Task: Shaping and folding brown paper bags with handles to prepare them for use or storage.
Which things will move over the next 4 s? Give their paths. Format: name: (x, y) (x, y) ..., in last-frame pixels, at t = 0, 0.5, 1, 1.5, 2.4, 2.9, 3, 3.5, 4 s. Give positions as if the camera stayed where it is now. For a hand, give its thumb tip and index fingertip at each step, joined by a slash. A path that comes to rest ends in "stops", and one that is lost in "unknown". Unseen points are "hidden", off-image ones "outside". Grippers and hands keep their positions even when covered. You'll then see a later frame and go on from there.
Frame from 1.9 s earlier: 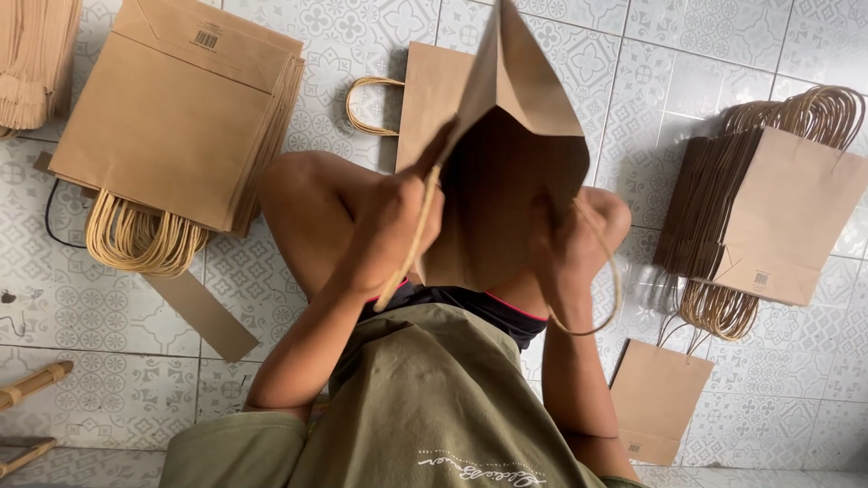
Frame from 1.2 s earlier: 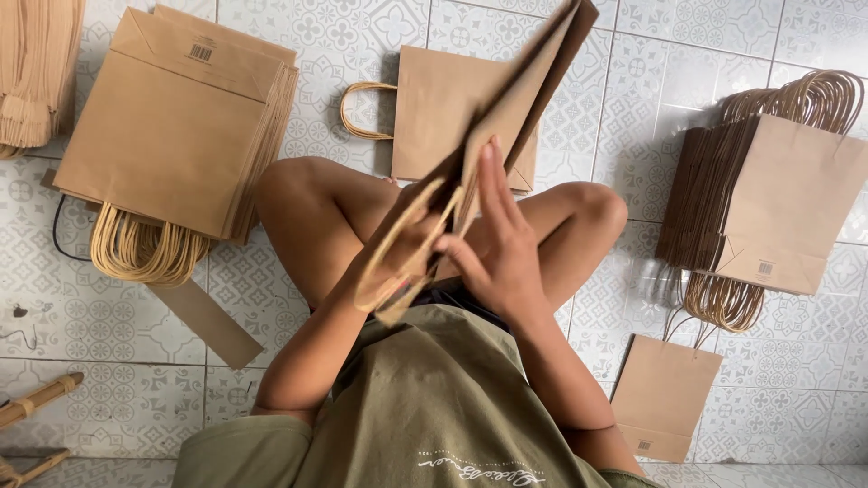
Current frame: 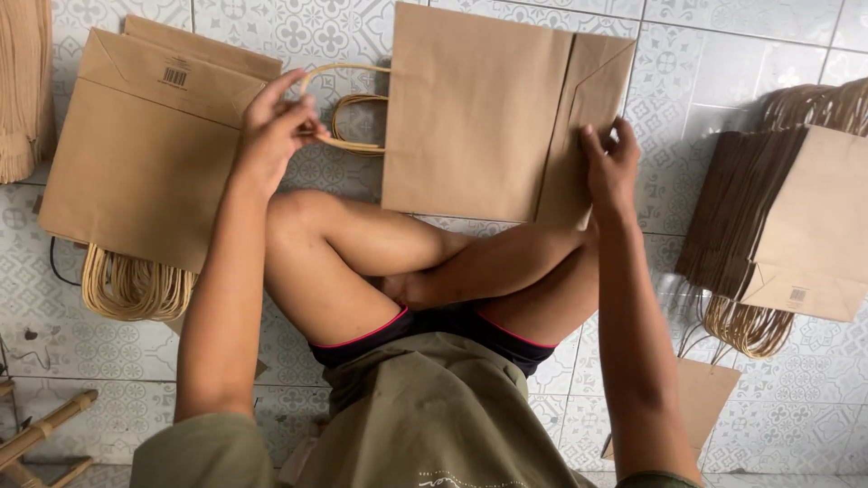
brown paper bag with handles: (502, 115) (484, 123) (491, 131) (479, 134) (480, 128) (481, 125) (482, 126) (477, 125) (515, 128)
left hand: (307, 110)/(306, 79) (332, 107)/(331, 98) (337, 109)/(334, 109) (336, 117)/(339, 95) (344, 110)/(351, 96) (345, 107)/(352, 95) (345, 106)/(352, 95) (341, 105)/(344, 91) (176, 218)/(169, 198)
right hand: (585, 135)/(599, 119) (561, 109)/(555, 112) (560, 120)/(563, 124) (540, 128)/(560, 120) (509, 131)/(553, 94) (516, 125)/(553, 92) (517, 125)/(554, 92) (513, 128)/(543, 99) (467, 77)/(480, 59)

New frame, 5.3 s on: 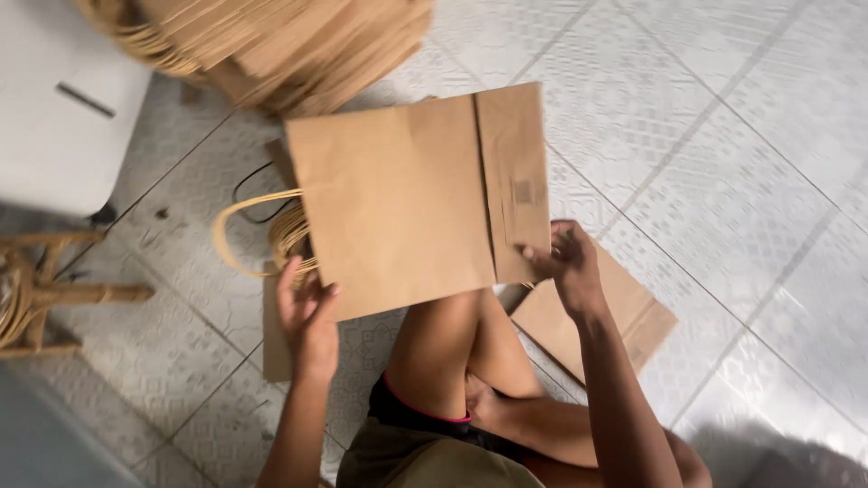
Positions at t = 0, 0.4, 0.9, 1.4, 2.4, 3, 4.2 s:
brown paper bag with handles: (423, 201) (627, 280) (770, 377) (719, 460) outside outside outside
left hand: (343, 290)/(296, 258) (460, 327)/(413, 230) (664, 487)/(665, 435) (665, 455)/(669, 409) (621, 428)/(579, 455) (643, 435)/(605, 456) (661, 449)/(619, 461)
right hand: (524, 251)/(542, 231) (653, 405)/(658, 372) outside/(757, 477) outside outside outside outside

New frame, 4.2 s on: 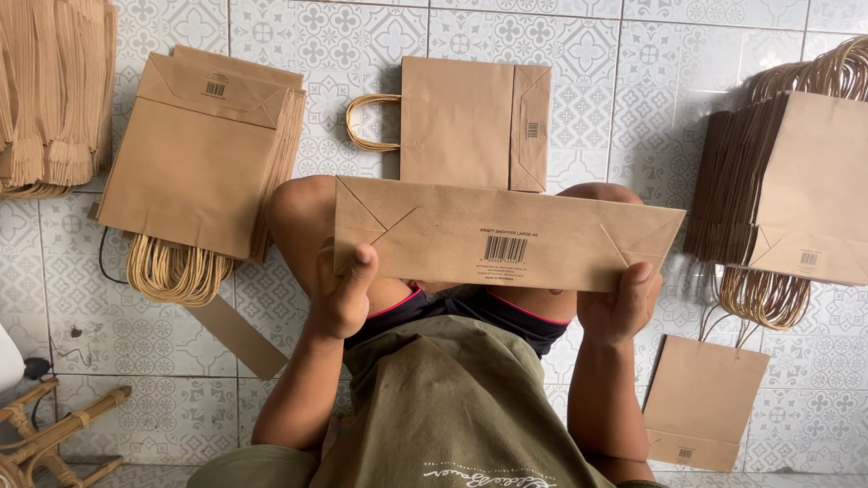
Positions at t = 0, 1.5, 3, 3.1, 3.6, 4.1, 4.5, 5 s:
brown paper bag with handles: (502, 237) (478, 238) (516, 181) (499, 199) (488, 235) (461, 151) (415, 173) (405, 162)
left hand: (372, 243)/(368, 278) (451, 273)/(451, 248) (397, 239)/(396, 209) (390, 225)/(388, 203) (388, 220)/(377, 204) (449, 270)/(442, 224) (305, 171)/(321, 167) (278, 154)/(286, 129)
right hand: (644, 266)/(604, 237) (529, 260)/(531, 242) (582, 237)/(604, 203) (568, 245)/(593, 209) (551, 248)/(563, 225) (484, 316)/(427, 228) (503, 228)/(548, 156) (534, 230)/(545, 226)

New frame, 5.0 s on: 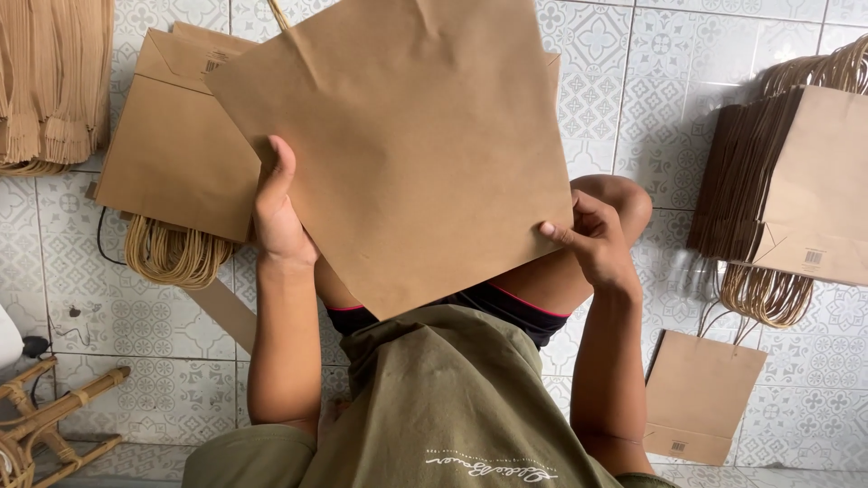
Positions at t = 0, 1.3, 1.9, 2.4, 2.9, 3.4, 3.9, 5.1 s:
brown paper bag with handles: (414, 149) (459, 163) (482, 138) (490, 141) (496, 141) (501, 141) (472, 153) (495, 88)
left hand: (283, 136)/(291, 111) (448, 231)/(455, 145) (470, 211)/(488, 153) (476, 190)/(494, 118) (405, 156)/(404, 70) (418, 158)/(428, 88) (415, 188)/(430, 158) (359, 81)/(361, 69)
right hand: (542, 223)/(554, 219) (503, 336)/(471, 201) (485, 206)/(485, 206) (487, 194)/(505, 188) (562, 165)/(577, 165) (557, 173)/(572, 193) (536, 158)/(561, 109) (554, 88)/(581, 73)

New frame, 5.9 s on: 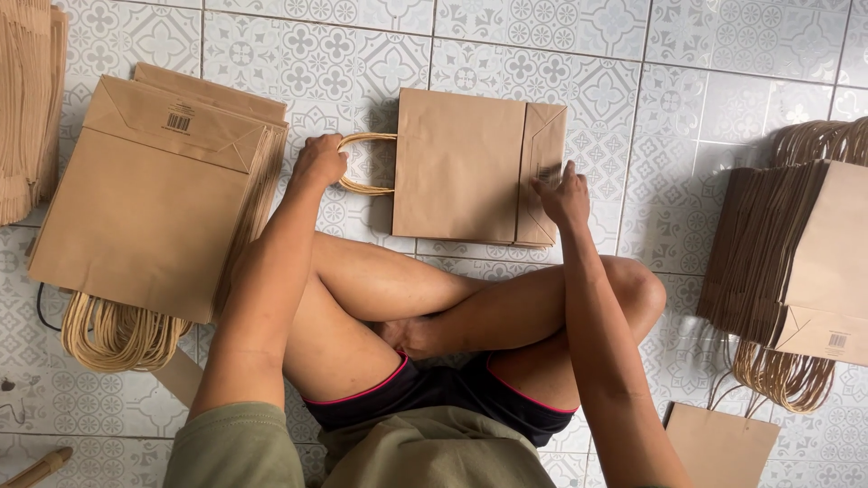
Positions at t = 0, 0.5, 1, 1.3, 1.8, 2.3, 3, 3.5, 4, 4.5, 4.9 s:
brown paper bag with handles: (477, 167) (480, 167) (479, 167) (478, 166) (478, 171) (460, 161) stops
left hand: (341, 154)/(343, 147) (338, 151)/(343, 148) (335, 148)/(343, 147) (335, 146)/(345, 145) (347, 150)/(340, 139) (379, 234)/(382, 216) (454, 265)/(466, 258) (509, 238)/(529, 210) (518, 229)/(536, 215) (519, 233)/(533, 216) (512, 240)/(529, 216)
right hand: (529, 182)/(568, 165) (528, 184)/(560, 174) (529, 183)/(557, 178) (528, 184)/(556, 178) (529, 187)/(565, 180) (541, 216)/(572, 199) (557, 229)/(556, 223) (542, 210)/(537, 210) (544, 211)/(540, 209) (538, 214)/(536, 213) (545, 209)/(540, 209)

